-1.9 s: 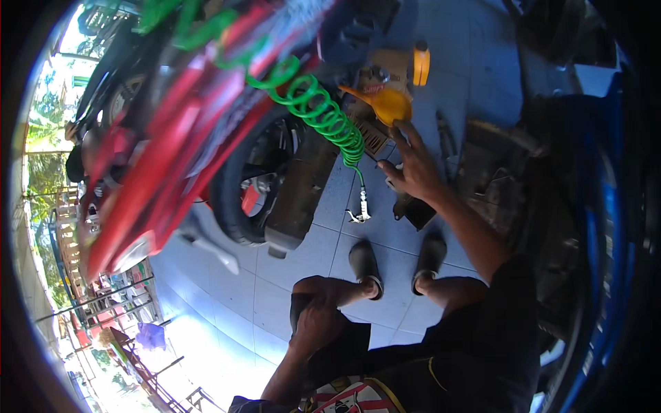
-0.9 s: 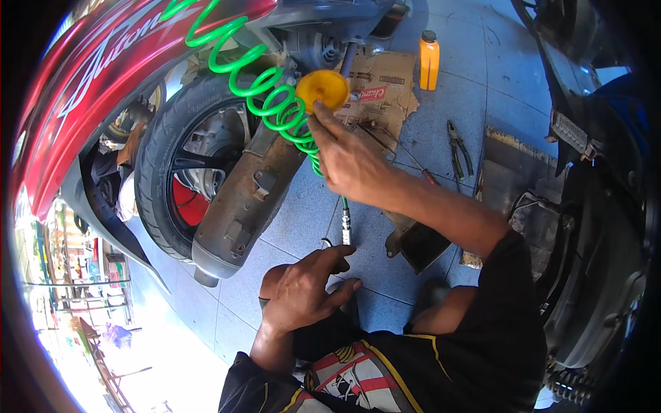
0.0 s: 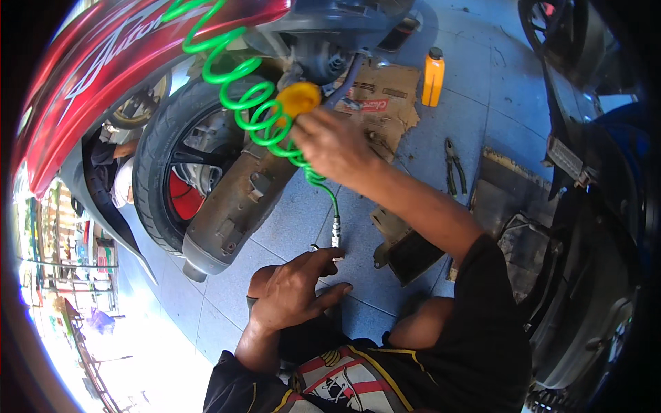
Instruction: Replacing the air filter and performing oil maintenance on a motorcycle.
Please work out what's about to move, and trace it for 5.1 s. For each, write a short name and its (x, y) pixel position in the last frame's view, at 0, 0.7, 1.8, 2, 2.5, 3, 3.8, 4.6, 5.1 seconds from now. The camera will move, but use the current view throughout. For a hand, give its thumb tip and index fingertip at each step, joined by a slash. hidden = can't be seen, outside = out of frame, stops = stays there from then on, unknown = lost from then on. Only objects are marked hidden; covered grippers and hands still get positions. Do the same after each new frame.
yellow oil bottle: (433, 78) (438, 86) (284, 296) (266, 279) (248, 274) (235, 280) (254, 267) (254, 267) (261, 266)
red plastic tool tub: (184, 196) (184, 196) (184, 189) (187, 186) (180, 247) (185, 261) stops
metal T-handle socket wrench: hidden hidden (160, 192) (160, 192) (160, 192) (167, 223) (141, 310) (244, 343) (260, 278)
left hand: (346, 292)/(340, 257) (236, 327)/(212, 308) (205, 220)/(190, 213) (208, 222)/(200, 217) (218, 270)/(215, 270) (186, 240)/(186, 242) (162, 310)/(171, 308) (272, 312)/(259, 305) (254, 259)/(243, 253)
right hand: (311, 145)/(306, 136) (425, 62)/(433, 51) (282, 300)/(272, 281) (267, 288)/(260, 276) (251, 276)/(234, 268) (239, 289)/(220, 282) (271, 307)/(262, 295) (324, 332)/(325, 328) (323, 288)/(331, 280)

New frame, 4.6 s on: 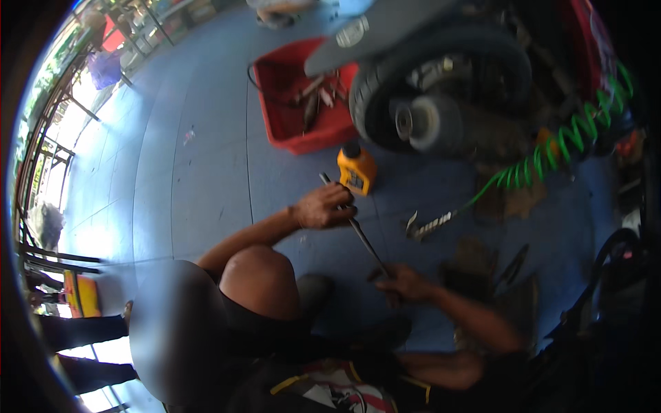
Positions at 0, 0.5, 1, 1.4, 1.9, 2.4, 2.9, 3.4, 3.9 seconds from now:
yellow oil bottle: (356, 170) (366, 178) (329, 203) (332, 183) (334, 185) (331, 185) (332, 187) hidden hidden
metal T-handle socket wrench: (359, 231) (399, 191) (367, 196) (355, 194) (352, 166) (430, 201) (382, 181) (390, 216) hidden
left hand: (347, 224)/(350, 206) (373, 167)/(365, 153) (337, 208)/(322, 183) (336, 196)/(320, 176) (335, 198)/(320, 181) (334, 201)/(319, 183) (339, 198)/(319, 176) (342, 187)/(337, 178) (351, 174)/(345, 166)
right hand: (379, 285)/(373, 281) (410, 250)/(415, 249) (397, 241)/(403, 233) (403, 230)/(407, 228) (397, 212)/(403, 214) (428, 214)/(424, 210) (418, 227)/(424, 233) (404, 250)/(411, 246) (405, 239)/(410, 235)

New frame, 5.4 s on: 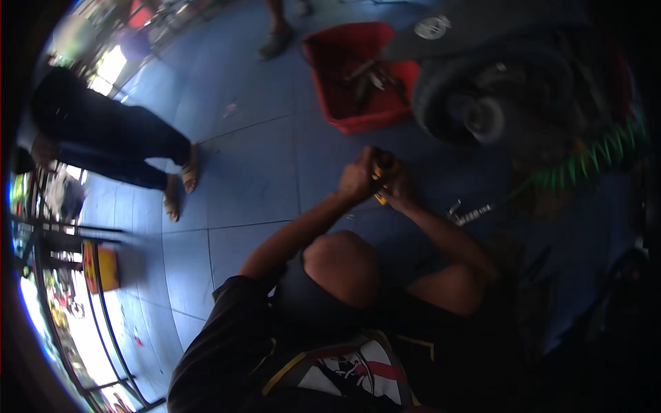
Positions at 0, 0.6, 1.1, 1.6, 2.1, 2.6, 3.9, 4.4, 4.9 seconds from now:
yellow oil bottle: (383, 181) (462, 231) (520, 273) (593, 251) (600, 206) (592, 203) (596, 181) (604, 198) (609, 195)
left hand: (387, 172)/(377, 153) (546, 295)/(558, 284) (551, 389)/(550, 375) (591, 131)/(583, 124) (593, 165)/(589, 151) (566, 133)/(559, 133) (572, 150)/(575, 148) stops
right hand: (373, 185)/(387, 162) (478, 255)/(500, 231) (512, 276)/(538, 268) (589, 253)/(610, 249) (600, 208)/(615, 191) (590, 204)/(605, 186) (593, 195)/(606, 169) (597, 185)/(605, 162) (601, 175)/(605, 158)

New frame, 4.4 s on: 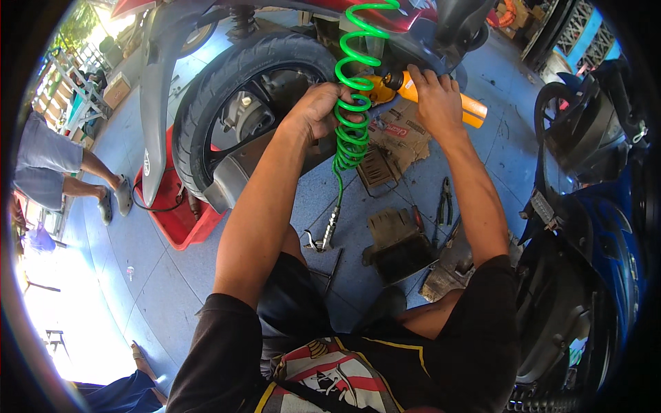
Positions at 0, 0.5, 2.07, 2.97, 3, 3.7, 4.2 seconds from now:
yellow plastic funnel: (377, 90) (377, 89) (375, 89) (359, 78) (360, 79) (356, 82) (371, 86)
yellow oil bottle: (442, 99) (444, 91) (442, 93) (420, 109) (421, 111) (433, 115) (432, 88)
left hand: (353, 98)/(358, 93) (352, 96)/(356, 92) (357, 94)/(355, 91) (343, 85)/(341, 78) (341, 83)/(339, 76) (335, 83)/(333, 74) (354, 93)/(352, 87)
right hand: (424, 95)/(413, 66) (416, 83)/(407, 62) (414, 82)/(406, 62) (414, 93)/(419, 76) (416, 93)/(421, 77) (432, 100)/(439, 86) (432, 101)/(437, 71)

